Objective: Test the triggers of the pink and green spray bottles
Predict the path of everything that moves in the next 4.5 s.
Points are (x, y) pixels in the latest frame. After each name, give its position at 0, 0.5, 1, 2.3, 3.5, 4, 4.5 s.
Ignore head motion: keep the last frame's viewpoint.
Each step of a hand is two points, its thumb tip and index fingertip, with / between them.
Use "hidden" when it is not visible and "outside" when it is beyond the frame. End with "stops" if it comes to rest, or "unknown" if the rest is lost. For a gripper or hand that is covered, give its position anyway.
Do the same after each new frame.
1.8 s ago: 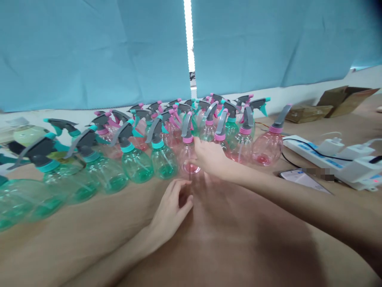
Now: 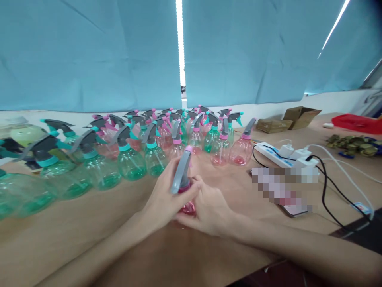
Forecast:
pink spray bottle with grey trigger head: (186, 194) (164, 201) (158, 191) (154, 190) (157, 188) stops
left hand: (196, 181)/(192, 159) (168, 180)/(170, 176) (164, 170)/(168, 166) (163, 175)/(164, 175) (165, 170)/(162, 172) (167, 170)/(161, 174) (166, 169)/(163, 171)
right hand: (170, 216)/(181, 189) (149, 238)/(161, 191) (183, 194)/(180, 186) (188, 194)/(183, 187) stops

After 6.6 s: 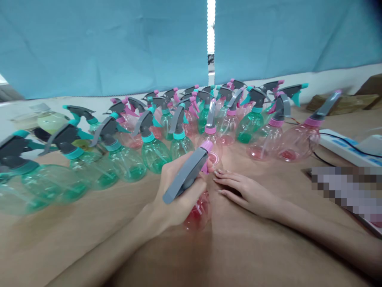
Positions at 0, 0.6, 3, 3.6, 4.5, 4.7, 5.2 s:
pink spray bottle with grey trigger head: (193, 200) (195, 198) (204, 204) stops
left hand: (202, 179)/(200, 184) (202, 174)/(203, 176) (209, 178)/(209, 180) (208, 179)/(210, 180) (210, 178)/(211, 180) (211, 176)/(205, 186) (212, 177)/(203, 185)
right hand: (222, 193)/(212, 184) (221, 194)/(212, 183) (203, 247)/(195, 192) (204, 252)/(193, 186) (206, 252)/(193, 190) stops

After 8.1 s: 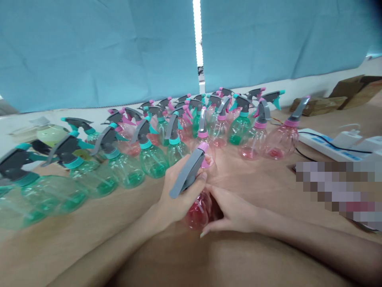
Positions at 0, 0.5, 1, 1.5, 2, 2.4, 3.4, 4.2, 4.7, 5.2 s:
pink spray bottle with grey trigger head: (195, 200) (195, 200) (194, 200) (194, 202) (195, 201) (195, 201) (245, 163) (227, 141) stops
left hand: (203, 174)/(195, 182) (201, 177)/(201, 178) (199, 178)/(193, 181) (202, 177)/(201, 179) (199, 177)/(199, 181) (202, 175)/(206, 173) (218, 183)/(212, 165) (215, 195)/(218, 183) stops
right hand: (204, 241)/(190, 189) (204, 241)/(191, 188) (205, 243)/(190, 186) (204, 243)/(189, 186) (203, 244)/(188, 190) (204, 244)/(189, 188) (242, 182)/(246, 156) (231, 152)/(232, 133) (266, 136)/(271, 125) (250, 136)/(258, 129)

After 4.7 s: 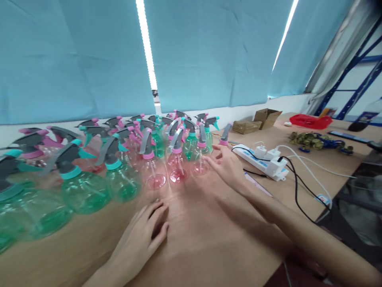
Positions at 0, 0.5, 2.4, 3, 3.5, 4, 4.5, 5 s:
pink spray bottle with grey trigger head: (201, 155) (203, 157) hidden (115, 242) stops
right hand: (206, 158)/(210, 147) (196, 158)/(203, 150) (160, 235)/(160, 209) (162, 235)/(161, 210) unknown

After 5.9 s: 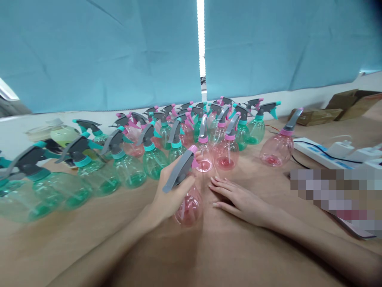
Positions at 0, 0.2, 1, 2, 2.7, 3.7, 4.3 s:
left hand: (192, 176)/(196, 171) (191, 176)/(194, 173) (191, 178)/(199, 169) (191, 177)/(191, 177) (192, 176)/(191, 176) (194, 174)/(197, 178) (192, 174)/(194, 175)

